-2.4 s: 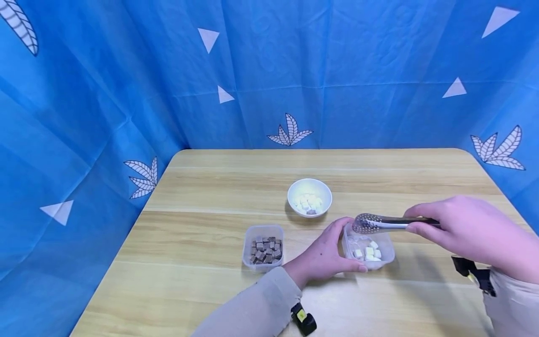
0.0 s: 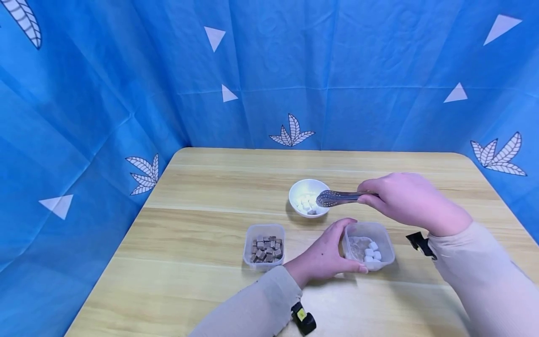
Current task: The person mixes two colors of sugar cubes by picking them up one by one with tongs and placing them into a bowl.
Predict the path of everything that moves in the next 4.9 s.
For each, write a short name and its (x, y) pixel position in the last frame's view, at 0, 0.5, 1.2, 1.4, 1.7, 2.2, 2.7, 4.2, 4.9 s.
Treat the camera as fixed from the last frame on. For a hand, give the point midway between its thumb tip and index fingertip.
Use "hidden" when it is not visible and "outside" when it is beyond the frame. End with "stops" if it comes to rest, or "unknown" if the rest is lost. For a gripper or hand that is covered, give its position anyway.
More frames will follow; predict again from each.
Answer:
metal tongs: (347, 198) (345, 198) (385, 210) (391, 221) (392, 225) (390, 242) (376, 232) (379, 235) (371, 202)
white sugar cube: hidden hidden hidden hidden hidden hidden (353, 243) (351, 241) (338, 206)
right hand: (357, 201) (355, 201) (394, 213) (400, 222) (403, 224) (400, 243) (388, 231) (392, 236) (383, 206)

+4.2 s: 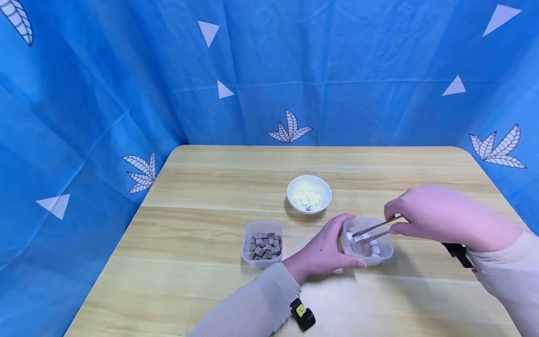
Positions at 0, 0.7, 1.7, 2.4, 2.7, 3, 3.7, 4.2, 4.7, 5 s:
metal tongs: (376, 230) (369, 198) (346, 192) (391, 208) (391, 226) (386, 228) (377, 230) (385, 226) (362, 194) (352, 192)
white sugar cube: (349, 237) (335, 202) hidden hidden hidden hidden hidden hidden hidden hidden
right hand: (390, 231) (380, 201) (354, 195) (405, 213) (401, 228) (393, 231) (386, 233) (397, 229) (376, 200) (361, 198)

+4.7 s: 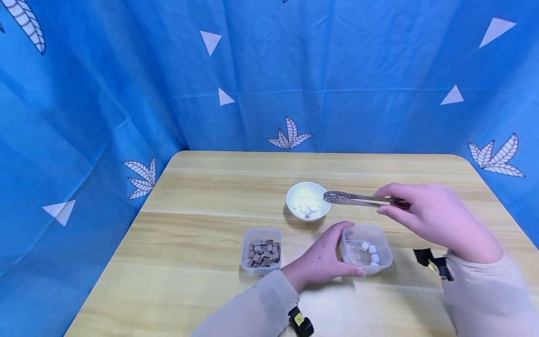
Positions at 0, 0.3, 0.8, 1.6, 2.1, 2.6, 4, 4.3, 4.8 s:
metal tongs: (361, 200) (351, 199) (350, 201) (393, 237) (381, 240) (385, 232) (357, 202) (383, 216) (379, 245)
white sugar cube: (365, 245) (365, 245) (365, 245) (364, 246) (364, 247) hidden (314, 214) (314, 214) hidden
right hand: (375, 207) (360, 205) (358, 205) (401, 241) (393, 241) (395, 236) (366, 206) (391, 220) (389, 247)

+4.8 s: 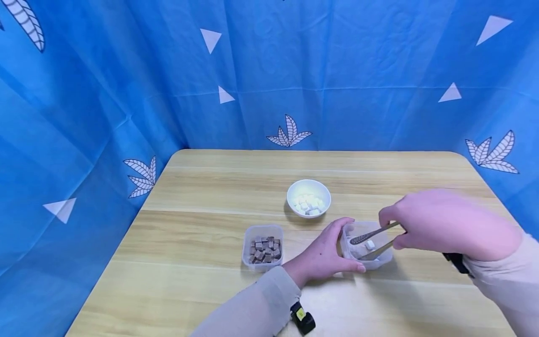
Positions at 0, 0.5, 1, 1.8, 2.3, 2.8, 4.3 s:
metal tongs: (379, 241) (371, 235) (375, 233) (375, 239) (379, 216) (345, 201) (377, 228)
white sugar cube: (375, 254) (375, 254) (371, 243) hidden hidden hidden hidden
white sugar cube: hidden hidden hidden (356, 246) (344, 221) (316, 202) hidden
right hand: (389, 243) (385, 234) (386, 232) (389, 240) (389, 220) (353, 203) (384, 228)

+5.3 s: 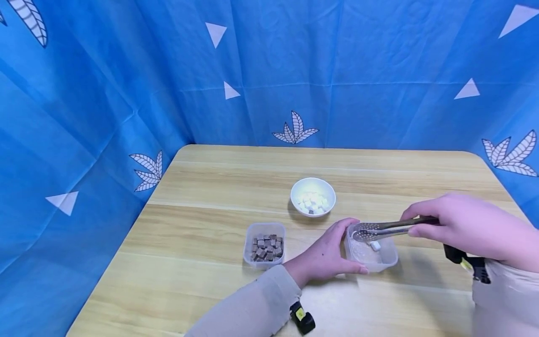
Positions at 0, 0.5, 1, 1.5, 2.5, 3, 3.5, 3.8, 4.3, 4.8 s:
metal tongs: (390, 229) (368, 197) (357, 196) (368, 197) (397, 233) (389, 239) (388, 243) (385, 244) (391, 233) (359, 207)
right hand: (402, 229) (380, 202) (366, 202) (380, 201) (405, 238) (402, 245) (404, 254) (399, 254) (404, 244) (371, 214)

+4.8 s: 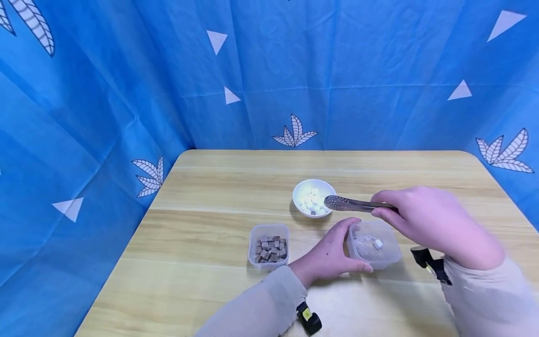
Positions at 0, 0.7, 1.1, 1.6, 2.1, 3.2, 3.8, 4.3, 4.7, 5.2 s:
metal tongs: (360, 206) (350, 202) (350, 199) (387, 214) (394, 237) (390, 222) (344, 191) (343, 191) (350, 188) (360, 185)
white sugar cube: (377, 244) (377, 244) (377, 244) (377, 244) (377, 244) (363, 224) (321, 193) hidden hidden hidden
right hand: (371, 212) (359, 207) (359, 205) (398, 220) (410, 238) (409, 227) (356, 196) (355, 195) (362, 192) (373, 190)

